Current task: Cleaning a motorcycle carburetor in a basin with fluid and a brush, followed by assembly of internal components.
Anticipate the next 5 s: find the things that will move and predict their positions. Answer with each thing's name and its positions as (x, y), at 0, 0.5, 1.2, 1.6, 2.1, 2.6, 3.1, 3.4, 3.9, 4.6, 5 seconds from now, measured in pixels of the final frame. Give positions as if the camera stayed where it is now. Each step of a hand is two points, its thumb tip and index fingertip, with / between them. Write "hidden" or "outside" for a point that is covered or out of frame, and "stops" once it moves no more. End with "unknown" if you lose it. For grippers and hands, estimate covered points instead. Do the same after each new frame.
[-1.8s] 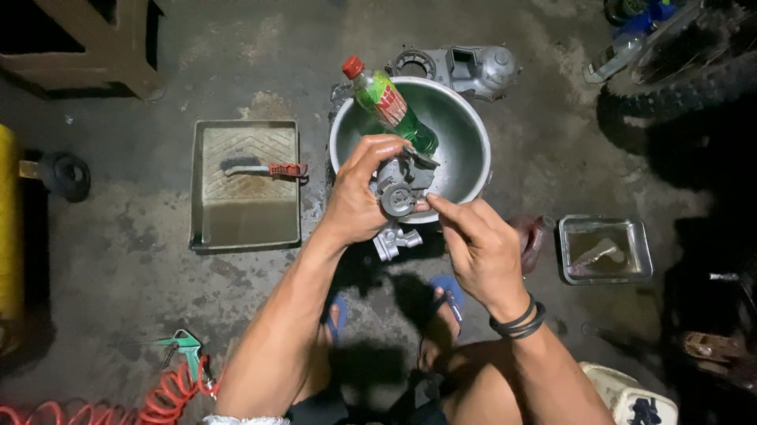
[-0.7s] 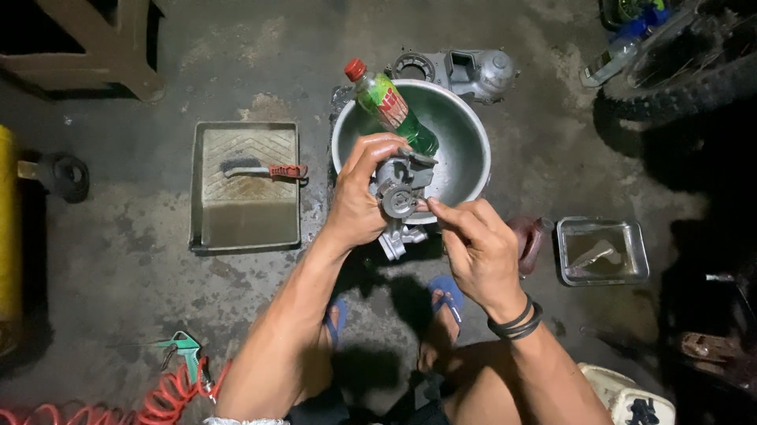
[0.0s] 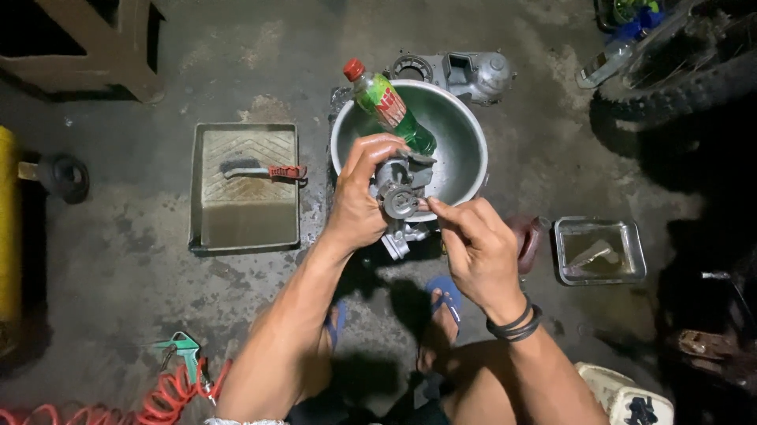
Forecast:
gray metal carburetor body: (403, 198) (402, 196) (400, 188) (398, 178) (406, 174) (416, 169) (400, 169) (392, 176) (388, 178) stops
thin metal pick tool: (422, 201) (422, 199) (422, 182) (415, 173) (426, 162) (463, 148) (415, 177) (410, 184) (405, 192) (409, 192) (404, 196)
left hand: (432, 198)/(407, 150) (434, 199)/(405, 145) (426, 190)/(379, 139) (430, 187)/(389, 126) (427, 179)/(394, 124) (429, 174)/(389, 123) (389, 156)/(375, 128) (377, 166)/(362, 143) (372, 170)/(356, 150) stops
right hand: (445, 220)/(432, 203) (442, 216)/(430, 201) (439, 208)/(429, 190) (431, 196)/(420, 178) (432, 180)/(425, 163) (470, 164)/(469, 145) (429, 199)/(417, 182) (421, 202)/(412, 189) (416, 210)/(407, 198) (420, 207)/(412, 198) (412, 212)/(406, 204)

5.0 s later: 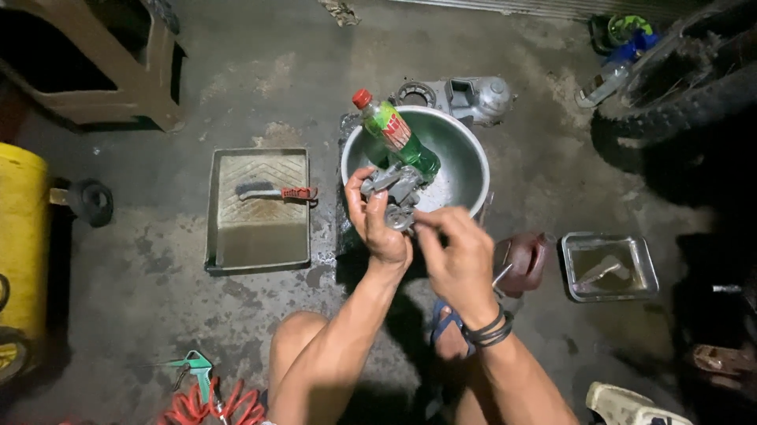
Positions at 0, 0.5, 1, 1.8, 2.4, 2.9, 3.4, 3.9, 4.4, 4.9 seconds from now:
left hand: (381, 190)/(368, 171) (373, 188)/(366, 174) (382, 191)/(370, 173) (377, 194)/(368, 178) (374, 197)/(367, 179) (376, 196)/(368, 178) (375, 199)/(367, 179) (374, 198)/(366, 180) (373, 208)/(361, 183) (371, 211)/(359, 184)

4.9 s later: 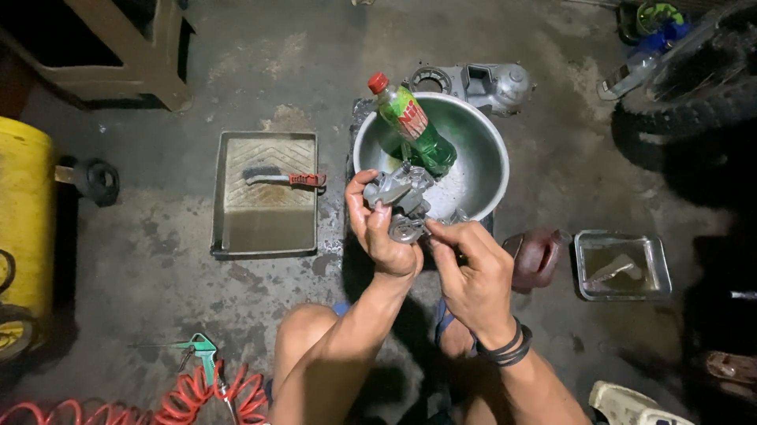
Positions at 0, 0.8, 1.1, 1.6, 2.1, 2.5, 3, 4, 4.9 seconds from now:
left hand: (382, 205)/(371, 176) (378, 210)/(371, 176) (375, 212)/(368, 176) (375, 213)/(366, 177) (372, 211)/(365, 178) (375, 213)/(366, 181) (374, 212)/(366, 182) (367, 204)/(367, 179) (369, 208)/(365, 180)

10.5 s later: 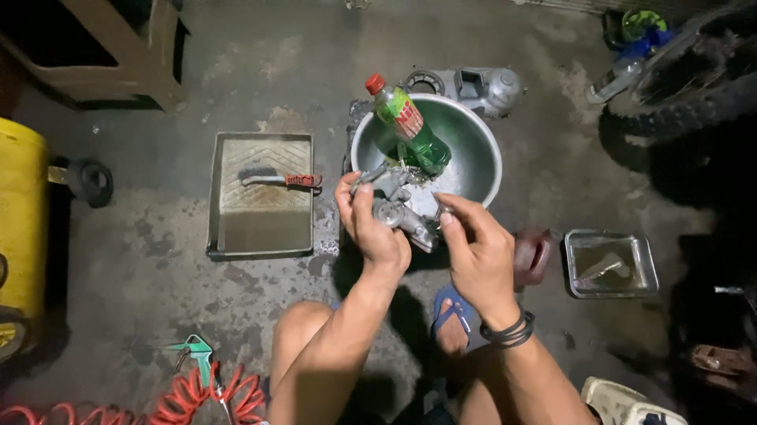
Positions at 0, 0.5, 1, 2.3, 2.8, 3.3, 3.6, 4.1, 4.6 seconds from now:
thin metal pick tool: (439, 208) (419, 204) (422, 215) (419, 217) stops
left hand: (368, 185)/(357, 172) (385, 183)/(368, 174) (380, 202)/(360, 188) (385, 208)/(363, 192) (380, 199)/(361, 186) (380, 199)/(360, 186) (381, 200)/(360, 187) (388, 204)/(363, 189) (386, 203)/(363, 188)
right hand: (446, 218)/(439, 198) (425, 223)/(421, 209) (430, 233)/(420, 218) (427, 233)/(418, 216) (423, 229)/(413, 211) (422, 229)/(409, 214) (425, 227)/(413, 210) stops

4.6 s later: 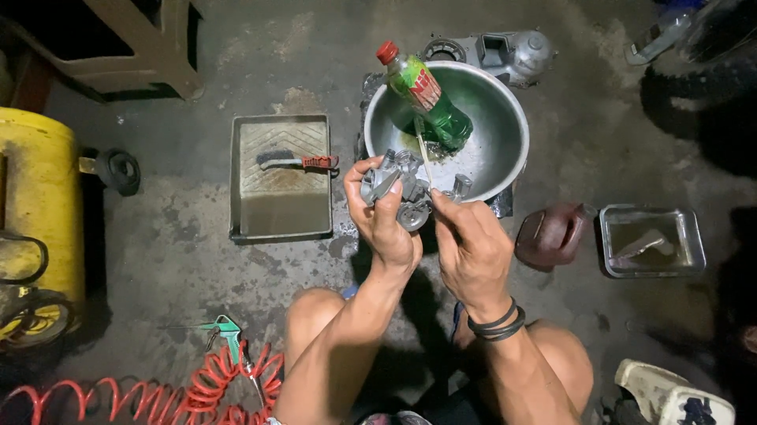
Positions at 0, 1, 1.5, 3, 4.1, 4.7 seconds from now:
right hand: (440, 213)/(430, 193) (439, 211)/(429, 193) (439, 213)/(427, 197) (439, 220)/(426, 204) (438, 223)/(425, 208) (443, 221)/(432, 206)

